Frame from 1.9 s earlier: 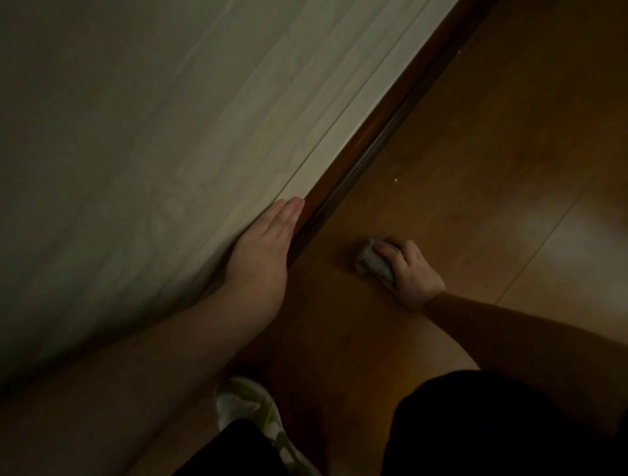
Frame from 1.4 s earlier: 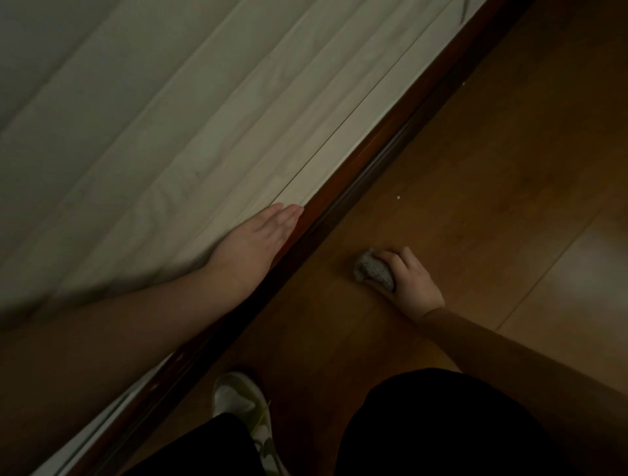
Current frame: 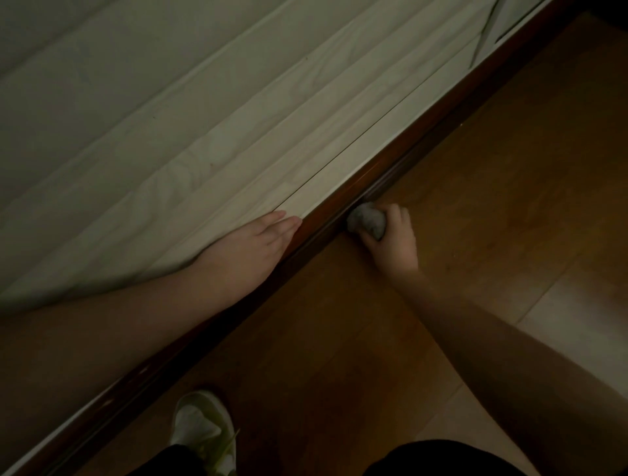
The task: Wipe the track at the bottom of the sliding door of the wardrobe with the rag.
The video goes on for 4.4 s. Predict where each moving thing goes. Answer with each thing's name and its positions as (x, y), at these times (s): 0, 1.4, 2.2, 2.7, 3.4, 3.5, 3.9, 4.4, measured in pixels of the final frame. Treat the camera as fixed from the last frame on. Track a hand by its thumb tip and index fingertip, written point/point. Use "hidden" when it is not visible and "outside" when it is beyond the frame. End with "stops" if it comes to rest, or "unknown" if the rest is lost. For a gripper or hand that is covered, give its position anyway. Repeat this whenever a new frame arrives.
gray rag: (366, 221) (305, 288) (436, 166) (466, 267) (510, 335) stops
left hand: (260, 265)/(293, 226) (256, 261)/(289, 226) (259, 263)/(294, 226) (258, 273)/(290, 226) (377, 211)/(401, 175) (379, 206)/(407, 166) (397, 188)/(437, 135) (371, 189)/(433, 132)
right hand: (360, 232)/(375, 211) (300, 300)/(306, 271) (431, 175)/(451, 159) (449, 274)/(470, 258) (490, 343)/(516, 320) (486, 342)/(510, 318) (488, 347)/(509, 317) (489, 345)/(517, 316)

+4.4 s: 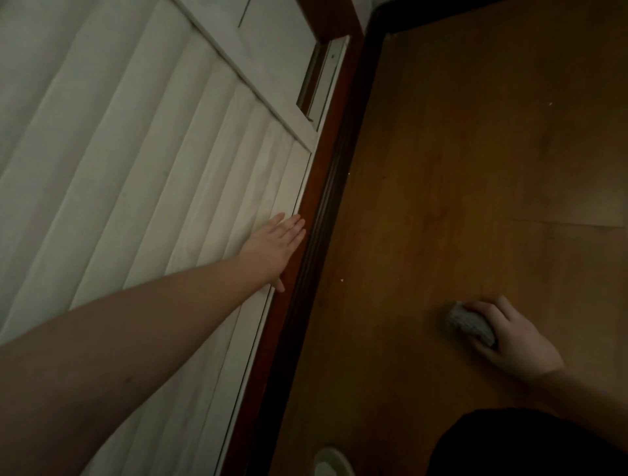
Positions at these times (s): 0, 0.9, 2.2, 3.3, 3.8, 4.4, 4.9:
gray rag: (471, 325) (395, 202) (333, 242) (354, 198) (326, 239) (340, 155) (354, 141)
left hand: (288, 285)/(303, 221) (279, 291)/(291, 236) (289, 281)/(297, 231) (289, 278)/(298, 231) (293, 255)/(301, 208) (294, 261)/(303, 216) (293, 263)/(302, 216)
right hand: (468, 341)/(467, 304) (385, 229)/(397, 197) (329, 250)/(334, 232) (347, 206)/(358, 190) (318, 243)/(325, 229) (334, 156)/(339, 149) (348, 142)/(359, 134)

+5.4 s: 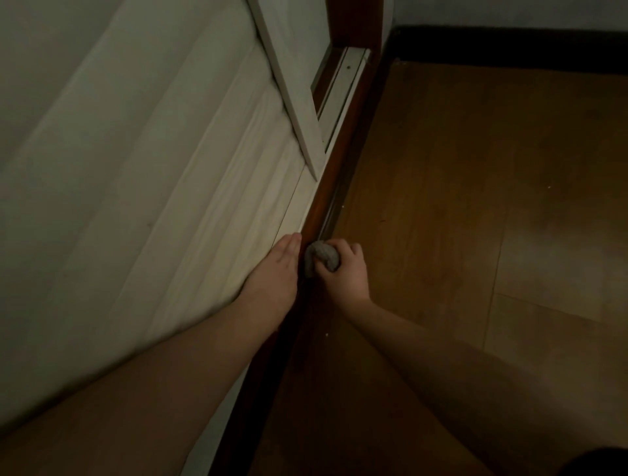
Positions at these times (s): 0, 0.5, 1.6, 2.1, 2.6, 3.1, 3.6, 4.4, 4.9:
gray rag: (322, 256) (343, 181) (359, 234) (373, 246) (398, 236) (383, 218) (417, 151) (348, 214) (368, 157)
white slatted sliding door: (147, 186) (147, 186) (131, 165) (97, 214) (227, 337) (217, 317) hidden hidden hidden
left hand: (281, 310)/(300, 251) (288, 324)/(299, 250) (321, 216)/(311, 179) (332, 198)/(323, 162) (346, 169)/(333, 128) (333, 164)/(330, 132) (332, 159)/(329, 129) (337, 159)/(334, 129) (335, 164)/(332, 134)
right hand: (316, 262)/(323, 243) (341, 184)/(346, 171) (354, 236)/(361, 221) (366, 248)/(374, 233) (388, 240)/(400, 224) (369, 226)/(385, 203) (400, 167)/(416, 146) (346, 222)/(347, 203) (368, 164)/(371, 148)

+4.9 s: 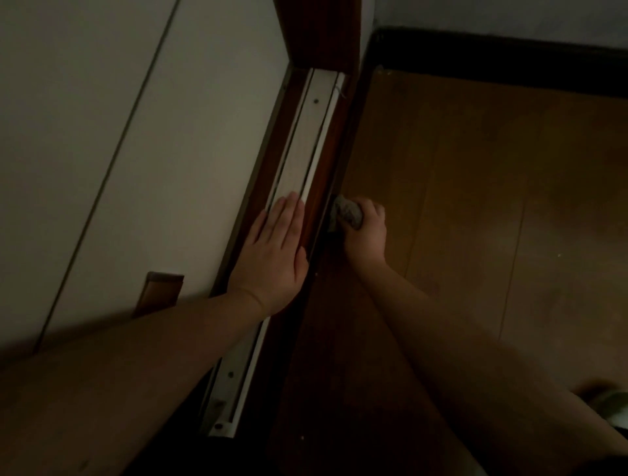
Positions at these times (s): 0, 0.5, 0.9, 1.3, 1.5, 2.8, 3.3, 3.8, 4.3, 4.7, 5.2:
gray rag: (345, 212) (365, 139) (367, 196) (326, 276) (333, 250) (324, 264) (320, 269) (348, 147) (384, 76) (375, 153) (360, 213)
left hand: (302, 247)/(296, 202) (301, 244)/(296, 201) (299, 233)/(295, 195) (300, 239)/(297, 200) (301, 240)/(296, 200) (302, 239)/(296, 199) (318, 153)/(307, 118) (316, 155)/(306, 117) (316, 157)/(307, 116) (314, 151)/(309, 112) (338, 127)/(322, 84)
right hand: (346, 221)/(349, 200) (368, 149)/(368, 133) (360, 203)/(370, 184) (320, 285)/(324, 260) (326, 257)/(330, 237) (319, 273)/(320, 246) (313, 275)/(321, 249) (345, 157)/(349, 136) (383, 79)/(391, 66) (370, 166)/(376, 139) (358, 217)/(365, 193)

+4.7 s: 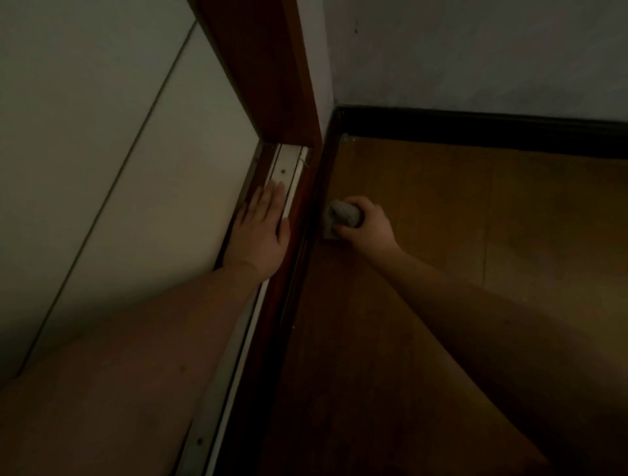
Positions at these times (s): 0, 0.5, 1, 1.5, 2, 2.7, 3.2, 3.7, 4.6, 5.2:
gray rag: (341, 216) (332, 270) (332, 207) (350, 139) (344, 151) (345, 124) (359, 136) (359, 133) (560, 156) (491, 174)
left hand: (284, 217)/(279, 184) (305, 196)/(290, 160) (303, 202)/(292, 166) (302, 199)/(292, 167) (302, 200)/(291, 167) (302, 201)/(292, 169) (302, 198)/(292, 164) (302, 199)/(292, 167) (302, 203)/(287, 165) (310, 205)/(304, 172)
right hand: (338, 227)/(342, 203) (329, 275)/(336, 252) (331, 220)/(337, 196) (348, 148)/(355, 132) (344, 163)/(348, 142) (347, 134)/(355, 119) (355, 144)/(368, 133) (352, 141)/(367, 134) (549, 163)/(577, 158) (475, 184)/(493, 171)

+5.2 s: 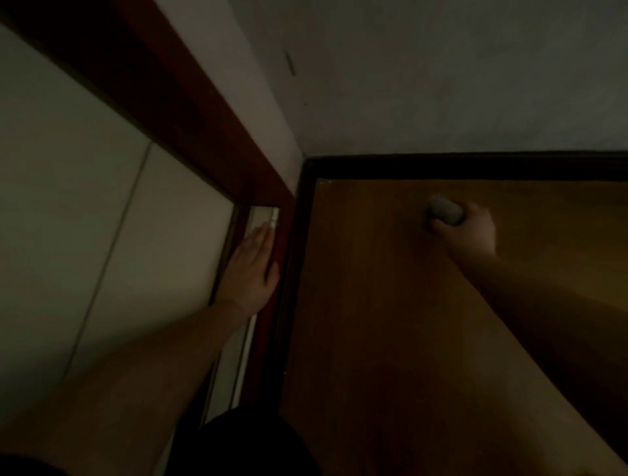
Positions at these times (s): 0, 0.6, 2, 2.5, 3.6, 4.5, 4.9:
gray rag: (444, 210) (438, 198) (386, 163) (473, 180) (465, 178) (516, 207) (474, 181)
left hand: (275, 263)/(268, 230) (271, 267)/(269, 236) (282, 240)/(294, 211) (287, 242)/(299, 214) (281, 242)/(291, 217) (444, 303)/(438, 224) (439, 304)/(432, 224)
right hand: (428, 223)/(447, 206) (424, 207)/(442, 196) (382, 170)/(397, 164) (464, 190)/(483, 183) (468, 186)/(480, 174) (502, 214)/(527, 204) (466, 190)/(485, 179)

